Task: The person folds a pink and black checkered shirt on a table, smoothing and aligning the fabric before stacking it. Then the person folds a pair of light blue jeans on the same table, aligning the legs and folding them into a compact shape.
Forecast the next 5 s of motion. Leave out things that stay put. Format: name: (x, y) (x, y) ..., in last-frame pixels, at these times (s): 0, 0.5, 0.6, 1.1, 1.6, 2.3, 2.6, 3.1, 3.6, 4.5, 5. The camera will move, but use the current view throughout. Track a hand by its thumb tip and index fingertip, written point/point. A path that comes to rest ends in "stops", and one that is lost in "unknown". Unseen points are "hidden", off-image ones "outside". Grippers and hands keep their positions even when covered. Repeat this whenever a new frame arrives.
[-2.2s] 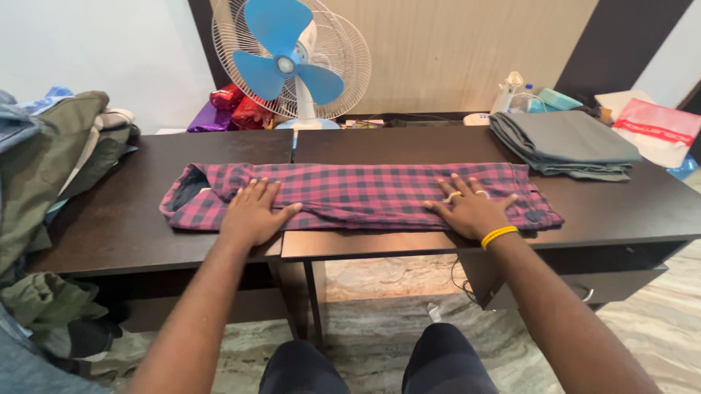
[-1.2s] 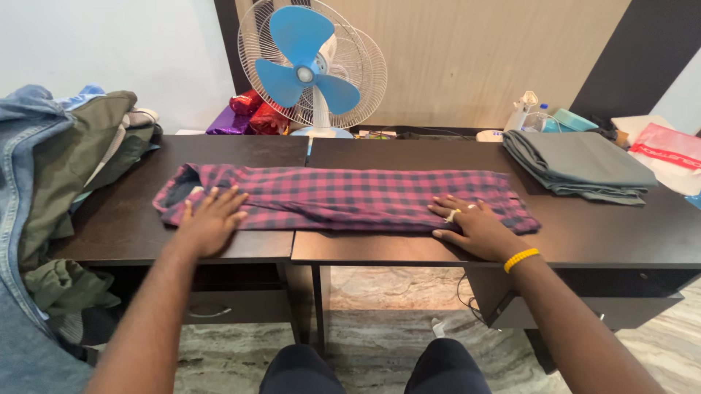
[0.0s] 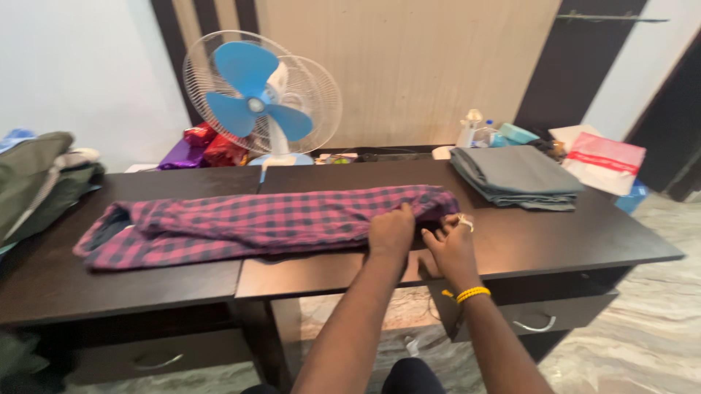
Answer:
pink and black checkered garment: (279, 223) (313, 222) (317, 223) (297, 225) (249, 216) (226, 218) (201, 226) (242, 227) (243, 226) (250, 224) (267, 217)
left hand: (404, 216)/(403, 215) (440, 226)/(445, 214) (407, 206)/(409, 199) (334, 194)/(345, 194) (188, 199)/(219, 184) (191, 198)/(189, 190) (132, 229)/(122, 233) (168, 237)/(132, 202) (160, 236)/(172, 215) (250, 222)/(236, 203) (275, 236)/(262, 230)
right hand: (425, 228)/(446, 218) (449, 212)/(449, 209) (453, 215)/(454, 207) (397, 169)/(393, 169) (292, 258)/(263, 215) (278, 249)/(265, 203) (287, 257)/(270, 224) (338, 220)/(317, 206) (343, 239)/(308, 221) (274, 234)/(286, 203) (306, 229)/(332, 206)

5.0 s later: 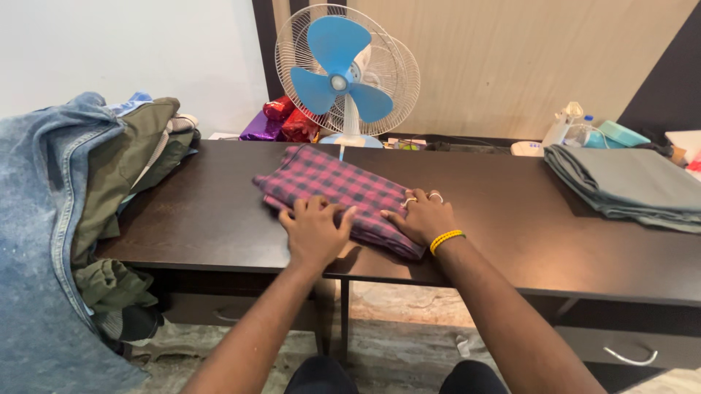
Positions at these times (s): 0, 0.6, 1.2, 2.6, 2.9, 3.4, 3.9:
pink and black checkered garment: (345, 199) (388, 209) (378, 201) (371, 196) (372, 199) (368, 196) (365, 198)
left hand: (353, 219)/(339, 210) (333, 218)/(359, 202) (342, 215)/(344, 208) (332, 184)/(335, 195) (333, 187)/(334, 196) (329, 191)/(334, 174) (341, 190)/(336, 177)
right hand: (382, 216)/(409, 195) (452, 230)/(433, 211) (421, 210)/(415, 211) (397, 215)/(422, 170) (399, 209)/(397, 180) (407, 200)/(388, 178) (377, 197)/(391, 179)

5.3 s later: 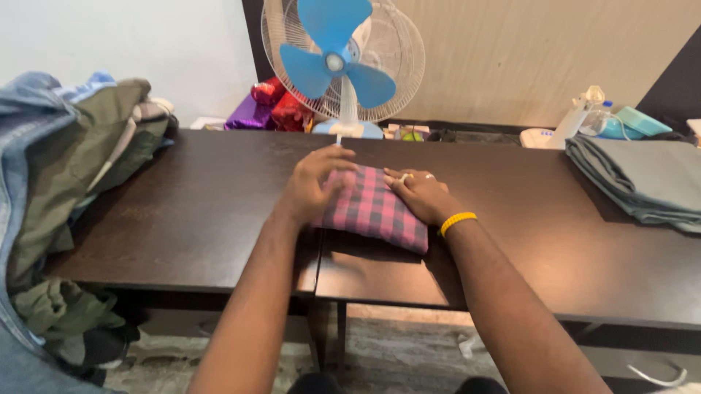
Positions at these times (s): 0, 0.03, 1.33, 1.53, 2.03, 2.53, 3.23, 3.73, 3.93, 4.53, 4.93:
pink and black checkered garment: (370, 208) (373, 210) (373, 188) (377, 190) (373, 198) (378, 197) (377, 201) (394, 225) (402, 214) (492, 173) (518, 177)
left hand: (353, 198)/(354, 177) (358, 214)/(358, 183) (346, 177)/(332, 151) (346, 164)/(342, 152) (365, 196)/(365, 185) (363, 201)/(363, 186) (354, 225)/(359, 203) (349, 268)/(374, 247) (332, 235)/(366, 225) (454, 166)/(458, 170) (488, 161)/(466, 149)
right hand: (388, 184)/(385, 175) (390, 183)/(386, 175) (404, 169)/(398, 167) (430, 151)/(417, 169) (424, 178)/(408, 147) (417, 159)/(414, 144) (416, 160)/(407, 150) (408, 178)/(407, 191) (423, 191)/(417, 194) (560, 160)/(536, 151) (551, 178)/(563, 165)

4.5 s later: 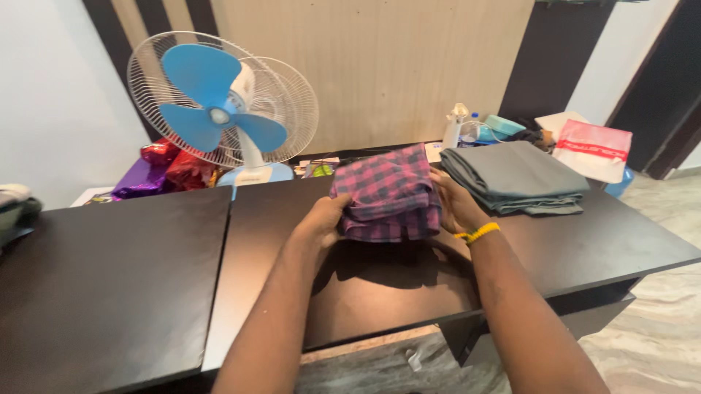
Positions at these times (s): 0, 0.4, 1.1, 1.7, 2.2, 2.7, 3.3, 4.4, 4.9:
pink and black checkered garment: (387, 195) (416, 191) (420, 187) (426, 188) (420, 191) (418, 190) (452, 174) (508, 199) (477, 217)
folded gray trousers: (515, 175) (515, 175) (515, 175) (515, 175) (515, 175) (515, 175) (515, 175) (416, 190) (359, 240)
left hand: (354, 195)/(361, 198) (389, 183)/(369, 175) (390, 208)/(398, 188) (413, 187)/(386, 184) (408, 186)/(388, 171) (386, 190)/(383, 169) (435, 193)/(418, 172) (402, 227)/(405, 217) (338, 269)/(313, 272)
right hand: (433, 175)/(416, 169) (439, 189)/(448, 175) (426, 206)/(443, 179) (439, 197)/(454, 188) (453, 183)/(460, 182) (452, 181)/(440, 175) (462, 180)/(463, 174) (523, 206)/(520, 205) (495, 220)/(490, 207)

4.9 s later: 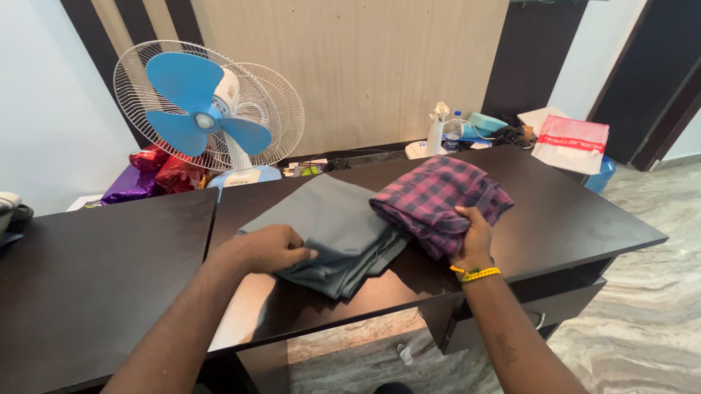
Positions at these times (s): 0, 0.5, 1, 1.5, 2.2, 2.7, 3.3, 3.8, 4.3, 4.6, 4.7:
pink and black checkered garment: (440, 204) (437, 204) (442, 210) (432, 209) (347, 201) (311, 226) (307, 230) (305, 233) (350, 256) (344, 258) (344, 258)
folded gray trousers: (329, 230) (307, 229) (309, 230) (301, 229) (274, 232) (256, 199) (254, 197) (293, 183) (291, 230) stops
left hand: (311, 259)/(287, 263) (359, 265)/(356, 259) (343, 256)/(344, 253) (339, 249)/(369, 229) (244, 130)/(270, 121) (252, 133)/(262, 129) (260, 137)/(259, 136) (283, 171)/(305, 151) (331, 291)/(319, 250) (295, 266)/(311, 250) (294, 267)/(312, 253)
right hand: (459, 206)/(456, 195) (455, 207)/(457, 201) (465, 216)/(451, 204) (457, 213)/(445, 199) (370, 207)/(358, 201) (329, 234)/(342, 218) (322, 236)/(333, 248) (334, 169)/(340, 147) (375, 216)/(356, 207) (374, 236)/(362, 224) (373, 237)/(362, 226)

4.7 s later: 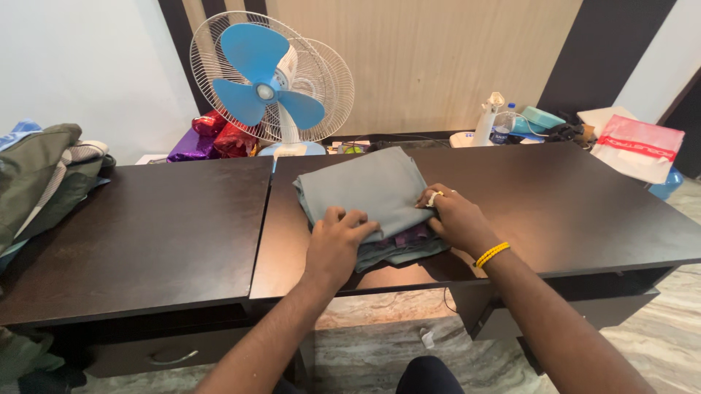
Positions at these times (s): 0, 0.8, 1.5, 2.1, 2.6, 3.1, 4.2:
pink and black checkered garment: (403, 235) (407, 247) (412, 236) (494, 205) (543, 194) (557, 190) hidden
folded gray trousers: (365, 198) (369, 209) (406, 196) (502, 167) (548, 153) (553, 150) (536, 157)
left hand: (357, 237)/(375, 226) (387, 245)/(362, 205) (393, 248)/(389, 198) (480, 214)/(483, 177) (516, 198)/(531, 170) (533, 192)/(546, 170) (409, 223)/(382, 171)
right hand: (431, 221)/(421, 209) (365, 189)/(369, 176) (413, 252)/(424, 200) (499, 217)/(513, 180) (552, 203)/(562, 174) (571, 193)/(578, 167) (400, 207)/(394, 194)

